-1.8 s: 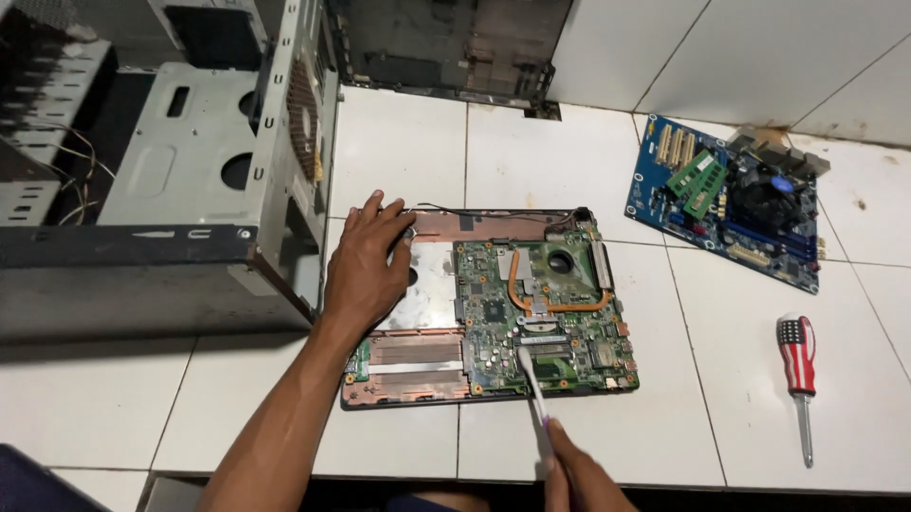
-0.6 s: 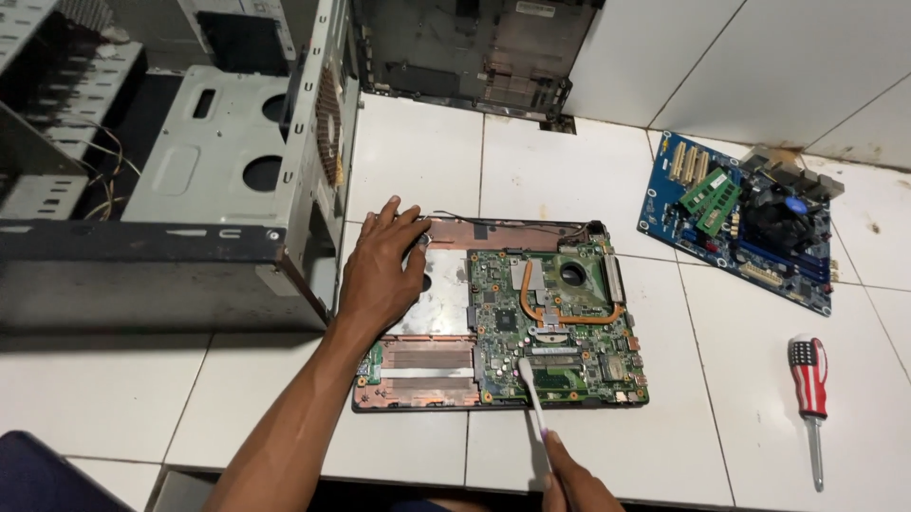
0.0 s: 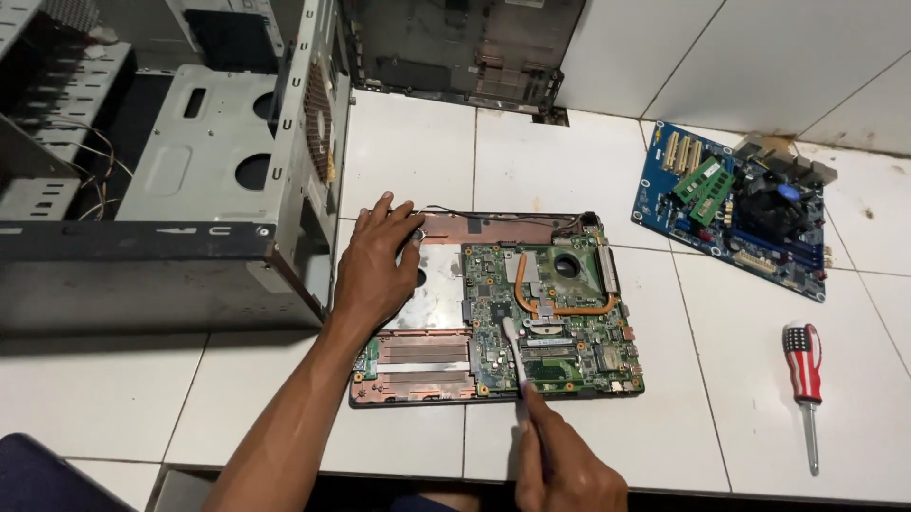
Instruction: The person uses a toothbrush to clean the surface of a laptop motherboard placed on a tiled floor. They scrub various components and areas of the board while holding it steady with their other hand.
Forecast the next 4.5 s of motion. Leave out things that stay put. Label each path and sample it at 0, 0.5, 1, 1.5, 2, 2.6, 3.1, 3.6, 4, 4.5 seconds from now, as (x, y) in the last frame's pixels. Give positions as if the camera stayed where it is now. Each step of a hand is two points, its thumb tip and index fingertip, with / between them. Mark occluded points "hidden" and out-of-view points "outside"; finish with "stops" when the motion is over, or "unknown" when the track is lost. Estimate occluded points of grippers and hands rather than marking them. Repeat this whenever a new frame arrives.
white toothbrush: (521, 370) (520, 383) (514, 387) (516, 393) (512, 383) (510, 387) (517, 390) (517, 397) (510, 381) (513, 386)
right hand: (537, 425)/(525, 390) (530, 441)/(524, 403) (530, 444)/(514, 401) (527, 454)/(522, 412) (520, 438)/(518, 400) (520, 446)/(518, 404) (527, 453)/(523, 413) (529, 463)/(525, 411) (520, 438)/(520, 400) (525, 443)/(523, 406)

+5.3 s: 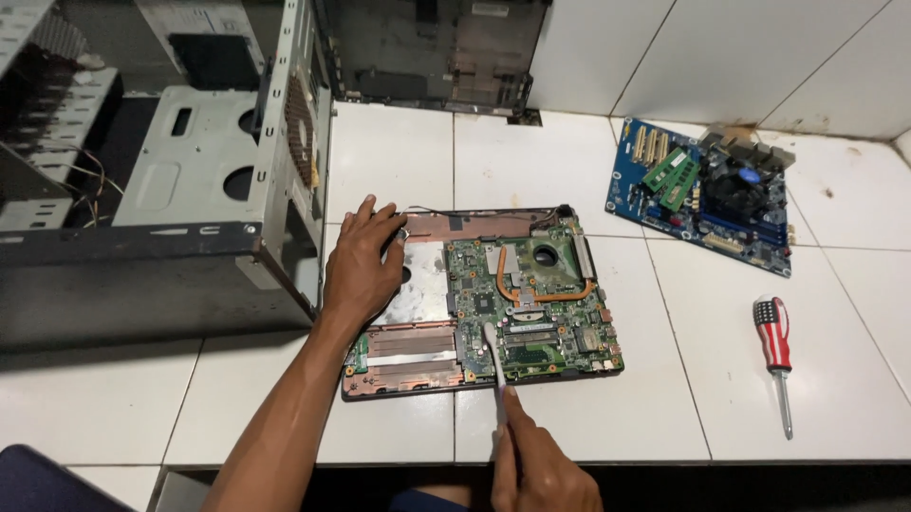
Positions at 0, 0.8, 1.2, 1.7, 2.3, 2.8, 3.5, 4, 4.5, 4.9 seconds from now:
white toothbrush: (500, 374) (498, 362) (501, 370) (498, 360) (496, 352) (496, 347) (502, 371) (502, 372) (495, 353) (497, 363)
right hand: (509, 428)/(508, 390) (505, 417)/(501, 375) (505, 428)/(506, 381) (505, 412)/(503, 370) (503, 405)/(499, 365) (505, 400)/(501, 362) (509, 427)/(509, 379) (504, 433)/(512, 383) (501, 406)/(500, 368) (503, 416)/(501, 375)

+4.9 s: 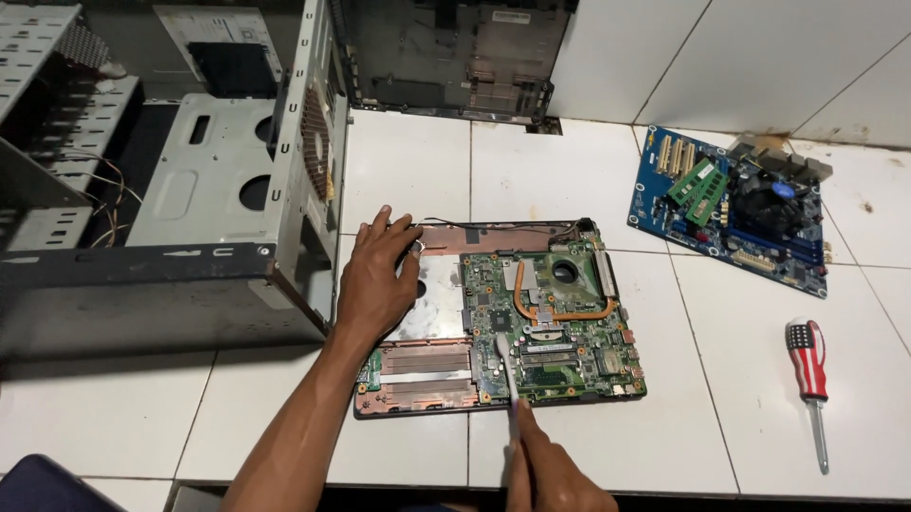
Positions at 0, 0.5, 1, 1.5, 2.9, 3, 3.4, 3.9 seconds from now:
white toothbrush: (512, 385) (509, 386) (507, 392) (505, 407) (551, 379) (575, 358) (535, 368) (533, 333)
right hand: (518, 442)/(516, 398) (514, 447)/(519, 402) (507, 454)/(514, 405) (511, 467)/(511, 422) (589, 432)/(570, 381) (597, 415)/(578, 368) (568, 413)/(547, 373) (554, 386)/(542, 344)

